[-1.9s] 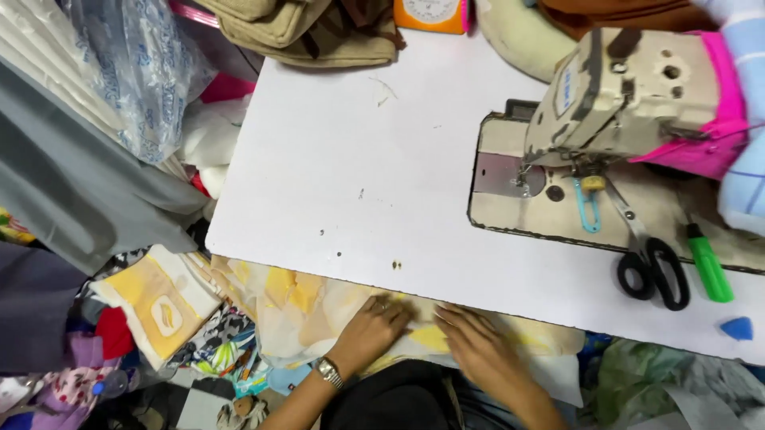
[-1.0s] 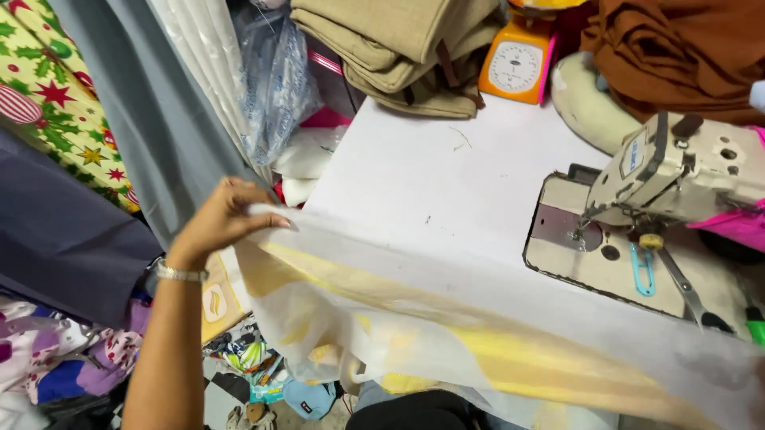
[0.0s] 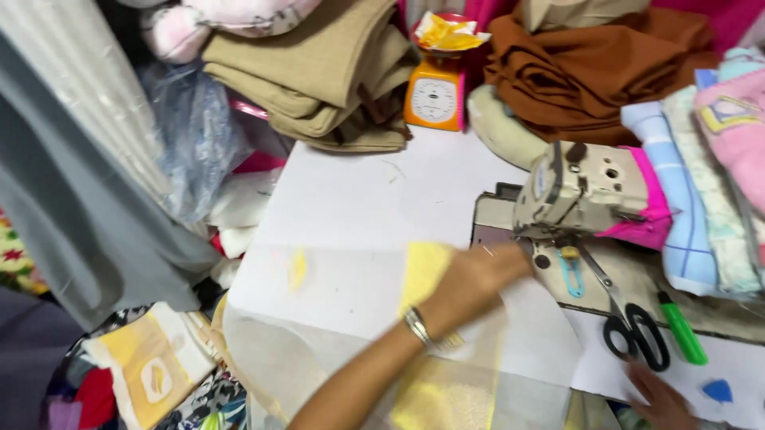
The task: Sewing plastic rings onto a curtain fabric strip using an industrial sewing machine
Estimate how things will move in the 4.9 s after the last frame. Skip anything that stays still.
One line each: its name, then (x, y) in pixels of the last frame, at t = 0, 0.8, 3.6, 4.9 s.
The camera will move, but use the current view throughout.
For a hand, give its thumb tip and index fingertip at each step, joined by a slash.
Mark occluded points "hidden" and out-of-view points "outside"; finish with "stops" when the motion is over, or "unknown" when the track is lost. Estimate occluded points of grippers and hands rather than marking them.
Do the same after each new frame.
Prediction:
sheer white curtain with yellow leaf pattern: (400, 346) (493, 355) (394, 335) (439, 362)
white curtain tape strip with rings: hidden hidden (500, 403) outside
left hand: (491, 277)/(521, 264) (211, 320)/(227, 301) (512, 351)/(514, 351) (491, 406)/(473, 397)

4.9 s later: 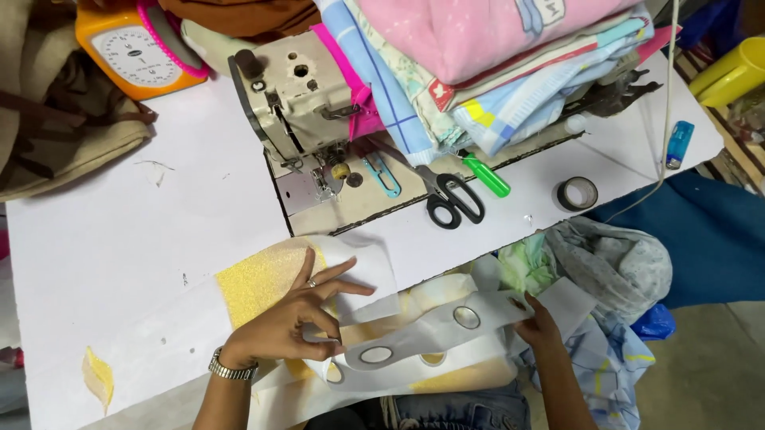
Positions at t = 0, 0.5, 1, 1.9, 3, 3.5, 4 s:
sheer white curtain with yellow leaf pattern: (281, 346) (269, 346) (240, 369) (228, 309) (202, 316) (195, 320) (207, 315)
white curtain tape strip with rings: (436, 331) (554, 297) (393, 298) (335, 288) (377, 274) (386, 291) hidden
left hand: (345, 353)/(329, 354) (349, 273)/(348, 239) (308, 262)/(307, 230) (92, 259)/(52, 240) (289, 209)/(293, 201) (293, 218)/(295, 190) (312, 212)/(320, 205)
right hand: (525, 301)/(518, 295) (697, 261)/(692, 257) (396, 266)/(366, 244) (336, 245)/(352, 264) (397, 294)/(397, 290) (415, 319)/(415, 300) unknown

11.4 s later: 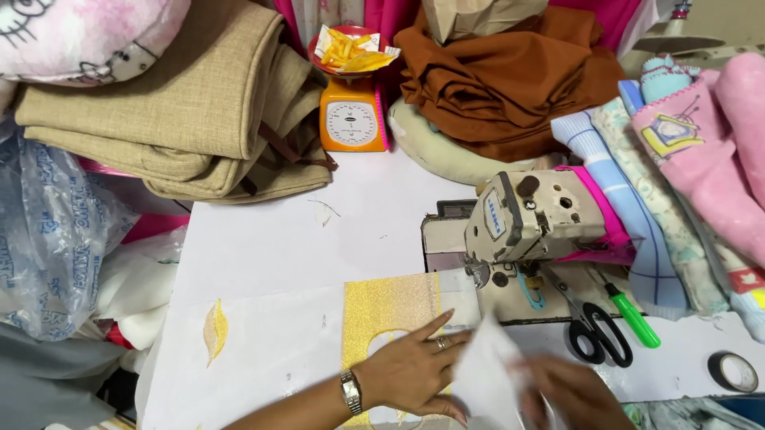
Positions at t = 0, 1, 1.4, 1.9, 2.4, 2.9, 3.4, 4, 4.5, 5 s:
sheer white curtain with yellow leaf pattern: (329, 358) (329, 353) (332, 349) (329, 349) (331, 357) (329, 362) (328, 361) (325, 366) (326, 381) (326, 381)
white curtain tape strip with rings: (490, 382) (472, 348) (467, 350) (462, 353) (469, 381) (462, 389) (459, 387) (495, 367) (458, 358) (459, 361)
left hand: (464, 424)/(447, 367) (460, 410)/(441, 373) (459, 408)/(446, 358) (437, 330)/(429, 339) (456, 346)/(467, 302) (470, 330)/(474, 300) (470, 327)/(472, 294) (459, 323)/(467, 300) (433, 317)/(419, 328) (422, 293)/(458, 274)
right hand: (537, 376)/(504, 367) (492, 323)/(480, 298) (489, 325)/(476, 298) (484, 328)/(473, 300) (496, 380)/(469, 355) (485, 391)/(473, 351) (469, 366)/(475, 336) (505, 344)/(486, 324) (480, 327)/(468, 294) (484, 331)/(463, 298)

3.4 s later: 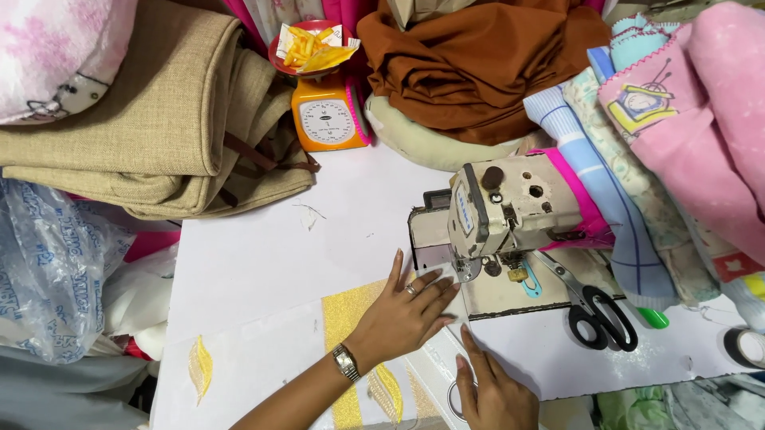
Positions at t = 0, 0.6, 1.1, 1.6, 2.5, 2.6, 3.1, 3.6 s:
sheer white curtain with yellow leaf pattern: (317, 364) (317, 369) (324, 382) stops
white curtain tape strip with rings: (449, 382) (488, 359) (448, 352) (451, 354) (450, 354) (450, 356) (453, 357) (460, 351)
left hand: (457, 321)/(458, 286) (447, 317)/(454, 292) (422, 312)/(410, 324) (411, 288)/(444, 267) (421, 279)/(442, 268) (420, 278)/(442, 267) (421, 277)/(442, 268) (322, 255)/(333, 224)
right hand: (461, 359)/(465, 328) (496, 335)/(478, 315) (470, 319)/(455, 286) (476, 322)/(452, 290) (468, 322)/(454, 283) (468, 324)/(453, 283) (469, 325)/(456, 284) (475, 321)/(460, 284)

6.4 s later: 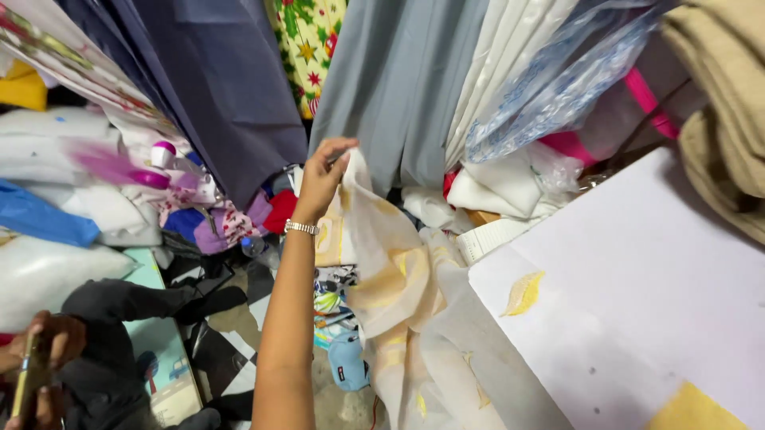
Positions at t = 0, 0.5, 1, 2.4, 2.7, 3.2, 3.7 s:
sheer white curtain with yellow leaf pattern: (460, 328) (524, 383) outside outside outside outside outside
left hand: (348, 157)/(356, 142) outside outside outside outside outside outside

